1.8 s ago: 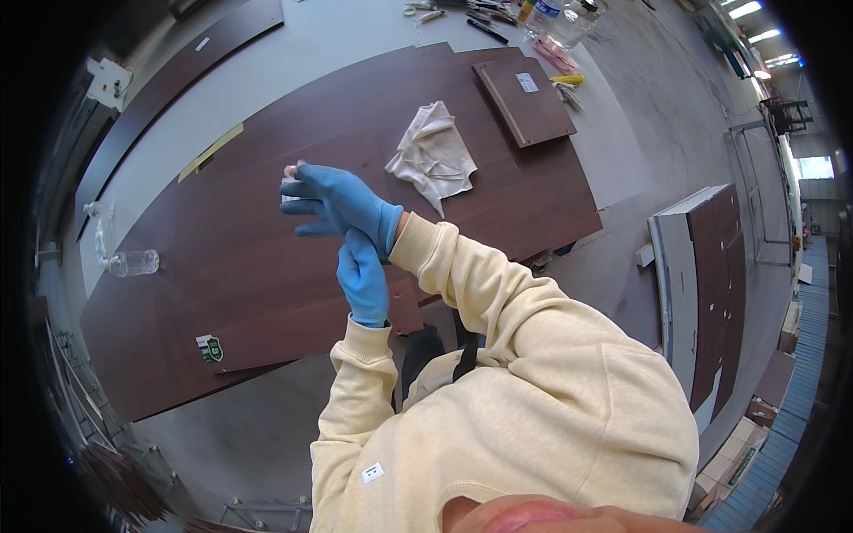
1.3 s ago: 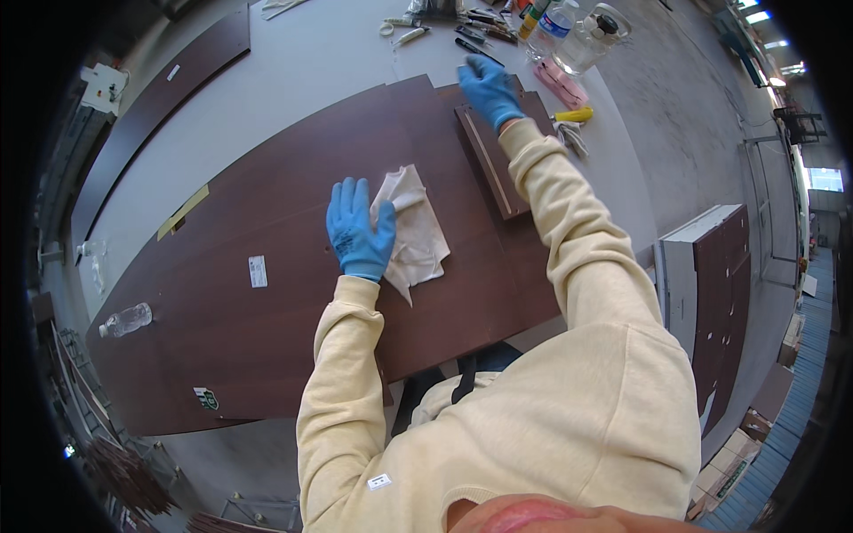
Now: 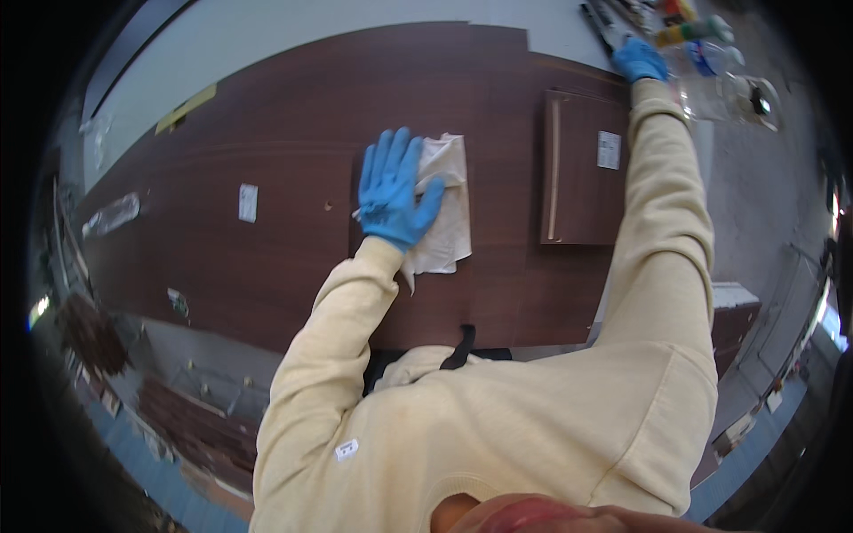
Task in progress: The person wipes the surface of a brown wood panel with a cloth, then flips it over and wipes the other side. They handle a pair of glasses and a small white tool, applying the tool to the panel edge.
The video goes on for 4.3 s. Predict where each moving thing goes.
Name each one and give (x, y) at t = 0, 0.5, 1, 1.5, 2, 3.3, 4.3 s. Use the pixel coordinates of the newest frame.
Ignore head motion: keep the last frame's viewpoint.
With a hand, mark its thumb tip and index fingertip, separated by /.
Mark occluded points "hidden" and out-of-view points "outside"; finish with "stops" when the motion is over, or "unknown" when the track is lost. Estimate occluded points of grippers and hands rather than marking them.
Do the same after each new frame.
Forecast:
pink glasses case: (677, 121) (677, 121) (677, 121) (677, 121) (665, 108) (570, 143) (575, 147)
brown filler tube: hidden (625, 43) (535, 122) (524, 215) stops
left hand: (439, 179)/(420, 140) (434, 184)/(416, 146) (434, 178)/(418, 142) (430, 177)/(414, 141) (429, 177)/(414, 140) (580, 165)/(561, 126) (579, 114)/(574, 121)
right hand: (621, 46)/(629, 47) (620, 43)/(634, 54) (534, 139)/(538, 127) (679, 133)/(696, 126) (663, 118)/(679, 120) (557, 203)/(561, 189) (633, 173)/(644, 170)

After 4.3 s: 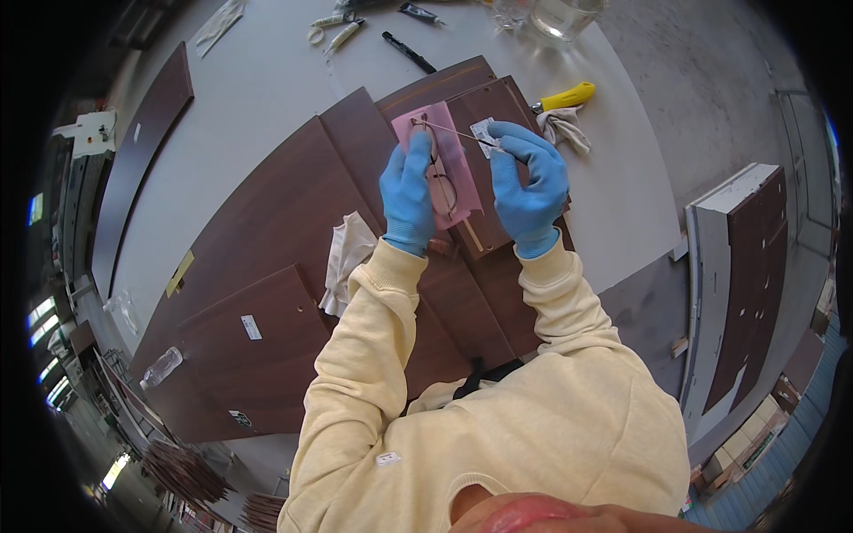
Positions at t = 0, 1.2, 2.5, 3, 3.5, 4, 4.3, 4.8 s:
pink glasses case: (440, 163) (414, 148) (340, 49) (343, 68) stops
thin-framed eyeglasses: (439, 171) (421, 147) (497, 167) (446, 179) (378, 323) (352, 445) (357, 462) (366, 485)
left hand: (414, 137)/(429, 140) (420, 163)/(404, 134) (301, 53)/(321, 55) (427, 246)/(422, 211) (351, 344)/(343, 342) (339, 447)/(324, 448) (344, 459)/(330, 458) (349, 480)/(343, 480)
right hand: (492, 152)/(496, 143) (435, 190)/(439, 159) (503, 178)/(499, 159) (462, 194)/(450, 183) (414, 332)/(394, 340) (369, 453)/(361, 454) (369, 470)/(368, 475) (389, 484)/(375, 476)

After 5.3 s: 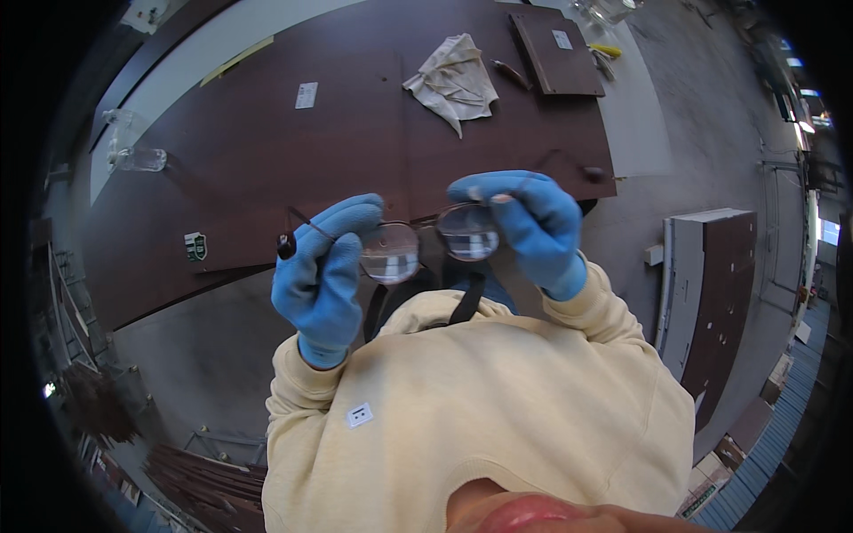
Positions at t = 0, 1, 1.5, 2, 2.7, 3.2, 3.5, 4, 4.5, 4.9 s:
brown filler tube: hidden hidden hidden hidden hidden outside outside (534, 31) (524, 76) (521, 72)
white tube nozzle cap: hidden hidden hidden hidden hidden outside outside (548, 27) (529, 64) (525, 65)
right hand: (496, 203)/(478, 195) (769, 298)/(763, 242) (820, 215)/(837, 266) (736, 119)/(756, 127) outside outside outside (552, 23)/(556, 29) (531, 57)/(532, 62) (522, 46)/(524, 54)

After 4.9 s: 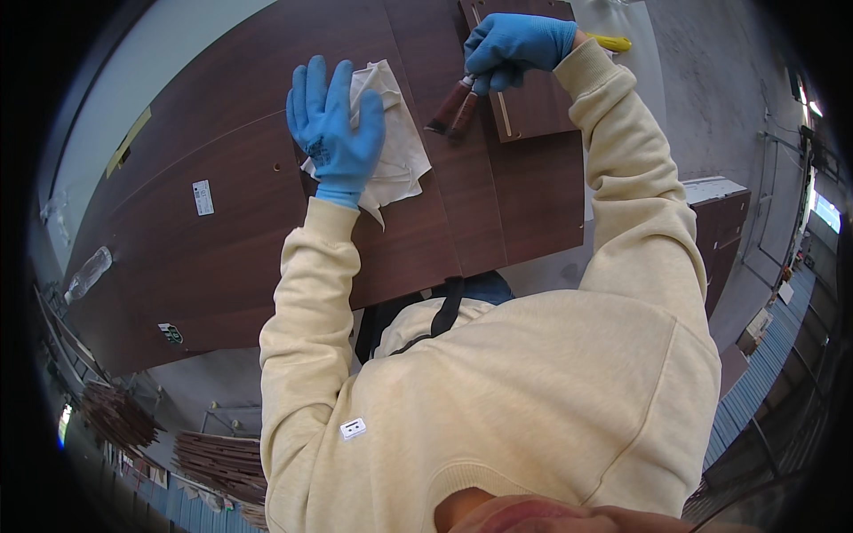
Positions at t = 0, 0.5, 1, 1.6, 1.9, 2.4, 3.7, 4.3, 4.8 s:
brown filler tube: (449, 107) (407, 113) (394, 123) hidden hidden hidden hidden hidden hidden
brown filler tube: (465, 115) (464, 115) (464, 96) (489, 127) (391, 201) (340, 356) (326, 408) (302, 341) (265, 210)
white tube nozzle cap: (479, 80) (471, 80) (464, 80) (505, 101) (394, 194) (336, 357) (323, 424) (336, 296) (366, 162)
left hand: (377, 93)/(353, 65) (418, 131)/(426, 122) (404, 138)/(412, 122) (494, 84)/(499, 69) (405, 209)/(403, 178) (351, 356)/(344, 336) (331, 408)/(338, 394) (300, 344)/(312, 324) (254, 201)/(264, 178)
right hand: (469, 70)/(473, 79) (453, 89)/(471, 95) (463, 115)/(472, 115) (480, 147)/(484, 158) (426, 203)/(420, 201) (340, 350)/(338, 335) (331, 413)/(321, 409) (361, 205)/(368, 188) (379, 126)/(393, 101)

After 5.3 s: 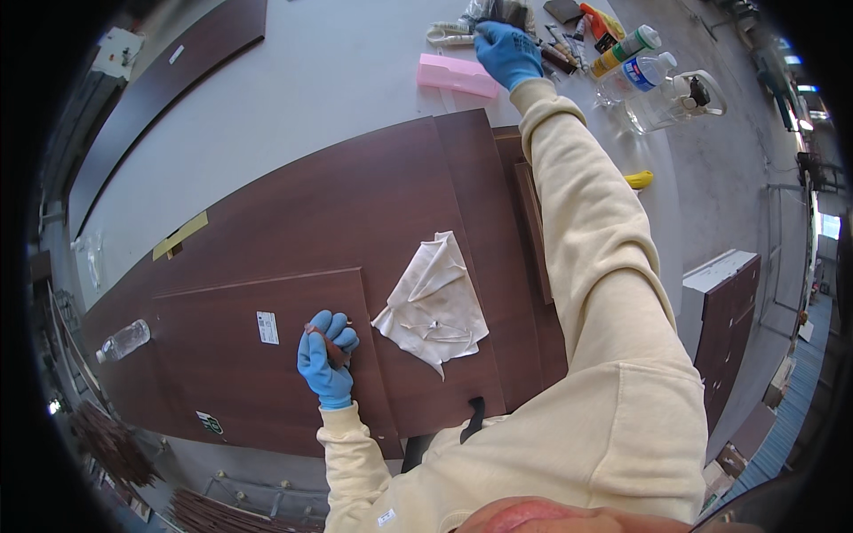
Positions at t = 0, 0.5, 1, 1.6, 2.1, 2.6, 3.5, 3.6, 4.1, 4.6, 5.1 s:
pink glasses case: (456, 75) (458, 74) (376, 67) (377, 68) (377, 68) (377, 68) (377, 68) (377, 68) hidden hidden hidden
brown filler tube: (329, 348) (328, 346) (330, 349) (332, 346) (333, 347) (332, 346) (367, 418) (369, 438) (384, 511) (419, 514) (396, 521)
small white spatula: hidden hidden hidden hidden hidden (433, 68) (383, 408) (381, 431) (380, 511) (420, 504) (432, 502)
left hand: (312, 332)/(328, 311) (308, 336)/(324, 317) (310, 333)/(324, 316) (315, 331)/(329, 309) (316, 329)/(328, 311) (316, 331)/(330, 313) (344, 410)/(375, 384) (352, 433)/(384, 405) (389, 519)/(393, 501) (421, 521)/(424, 503) (401, 528)/(403, 510)
right hand: (480, 31)/(482, 26) (490, 73)/(491, 70) (427, 57)/(425, 55) (442, 70)/(448, 67) (443, 71)/(441, 66) (444, 78)/(449, 73) (390, 419)/(394, 417) (386, 445)/(390, 444) (413, 499)/(411, 480) (431, 499)/(414, 487) (435, 507)/(427, 496)

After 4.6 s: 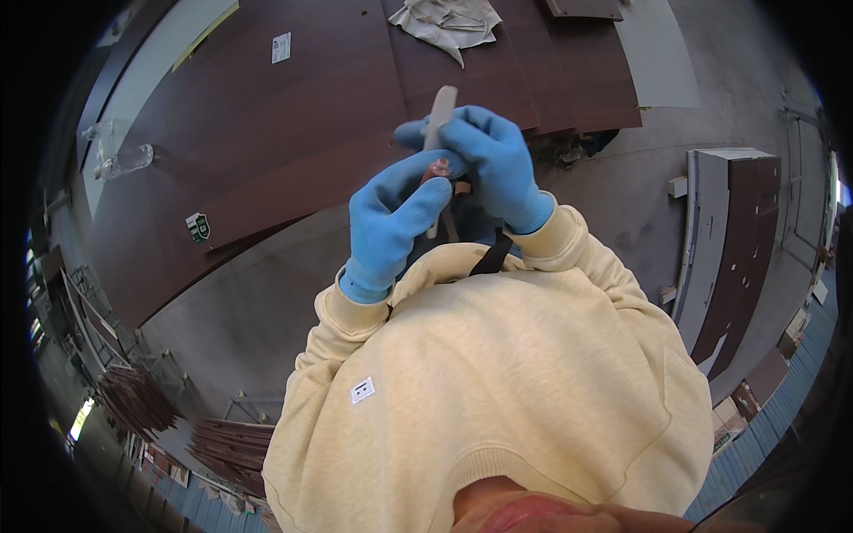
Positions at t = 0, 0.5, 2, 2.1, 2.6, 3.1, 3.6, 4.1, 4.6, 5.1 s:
brown filler tube: (435, 173) (398, 181) (405, 199) (404, 200) (403, 205) (403, 206) (399, 204) (396, 200) (394, 199) (400, 205)
small white spatula: (436, 147) (454, 151) (443, 186) (442, 188) (438, 193) (438, 193) (433, 190) (430, 186) (428, 186) (434, 192)
left hand: (438, 184)/(443, 155) (405, 188)/(410, 164) (416, 209)/(411, 186) (415, 210)/(410, 188) (411, 219)/(408, 196) (412, 219)/(409, 196) (406, 217)/(402, 195) (400, 213)/(398, 192) (400, 214)/(397, 191) (405, 218)/(403, 197)
right hand: (452, 117)/(428, 123) (459, 154)/(447, 149) (460, 195)/(445, 177) (460, 196)/(445, 178) (458, 203)/(443, 184) (458, 203)/(442, 186) (455, 200)/(438, 184) (451, 196)/(435, 179) (451, 196)/(434, 182) (456, 202)/(439, 188)

